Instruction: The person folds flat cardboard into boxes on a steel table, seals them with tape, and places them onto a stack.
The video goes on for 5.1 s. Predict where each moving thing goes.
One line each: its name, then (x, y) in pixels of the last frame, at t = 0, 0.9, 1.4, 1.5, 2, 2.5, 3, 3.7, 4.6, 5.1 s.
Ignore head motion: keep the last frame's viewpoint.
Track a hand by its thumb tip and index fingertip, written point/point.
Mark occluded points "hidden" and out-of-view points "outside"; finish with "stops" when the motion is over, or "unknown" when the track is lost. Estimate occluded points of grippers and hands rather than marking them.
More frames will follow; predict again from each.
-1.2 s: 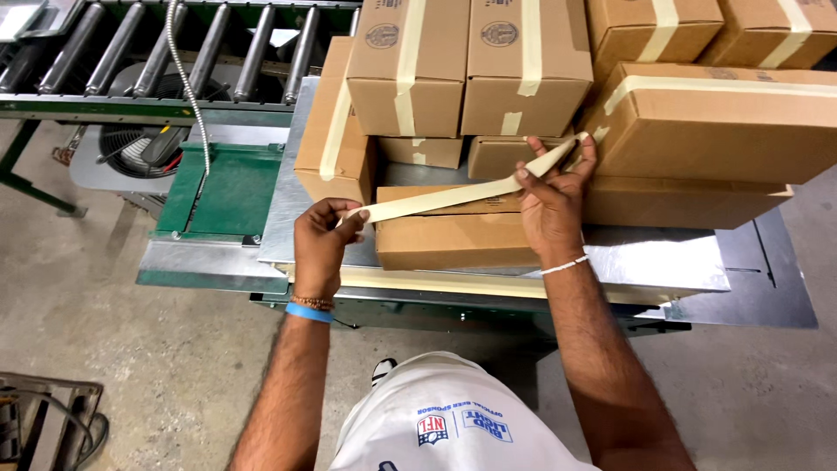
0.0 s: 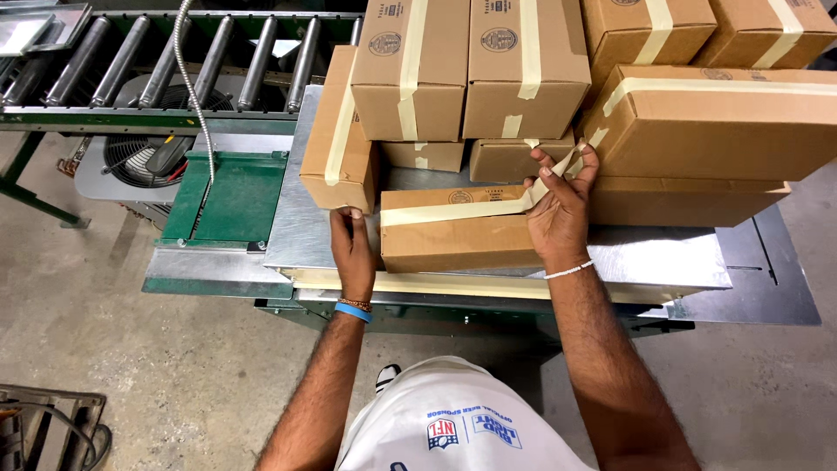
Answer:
long brown cardboard box: (458, 229) (477, 229) (478, 229) (478, 228) (477, 230) (464, 230) (479, 229) stops
strip of cream masking tape: (471, 209) (492, 205) (485, 212) (485, 212) (481, 214) (466, 214) (482, 215) (481, 212) (477, 216) (480, 220)
left hand: (356, 212)/(356, 213) (410, 230)/(400, 199) (411, 231)/(400, 202) (411, 232)/(400, 202) (417, 229)/(399, 200) (583, 260)/(571, 212) (431, 244)/(406, 204) (418, 243)/(400, 204) (385, 241)/(369, 198) (395, 246)/(384, 214)
right hand: (544, 167)/(583, 144) (597, 192)/(620, 193) (589, 199)/(606, 202) (588, 201)/(604, 203) (578, 209)/(586, 213) (571, 210)/(577, 215) (576, 213)/(582, 218) (570, 231)/(573, 234) (574, 220)/(580, 215) (585, 212)/(578, 218)

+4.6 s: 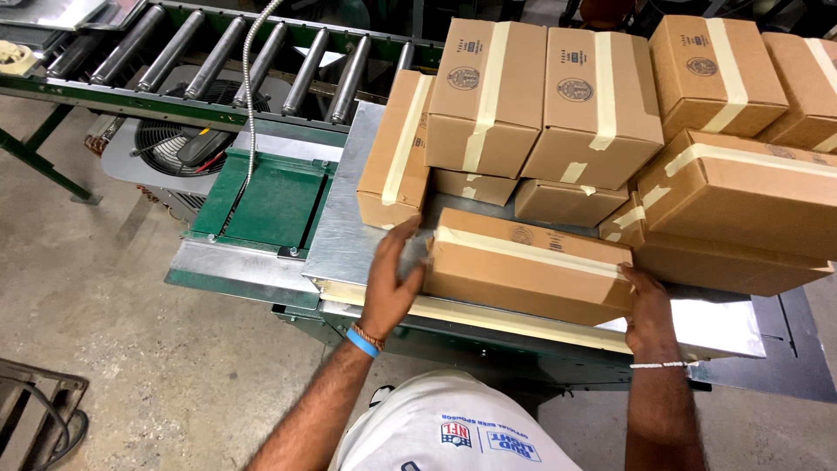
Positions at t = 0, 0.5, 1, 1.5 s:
left hand: (440, 267)/(429, 221) (452, 273)/(437, 238) (453, 274)/(434, 238) (471, 285)/(435, 233)
right hand: (619, 268)/(621, 262) (634, 262)/(623, 266) (634, 262)/(614, 270) (645, 274)/(639, 270)

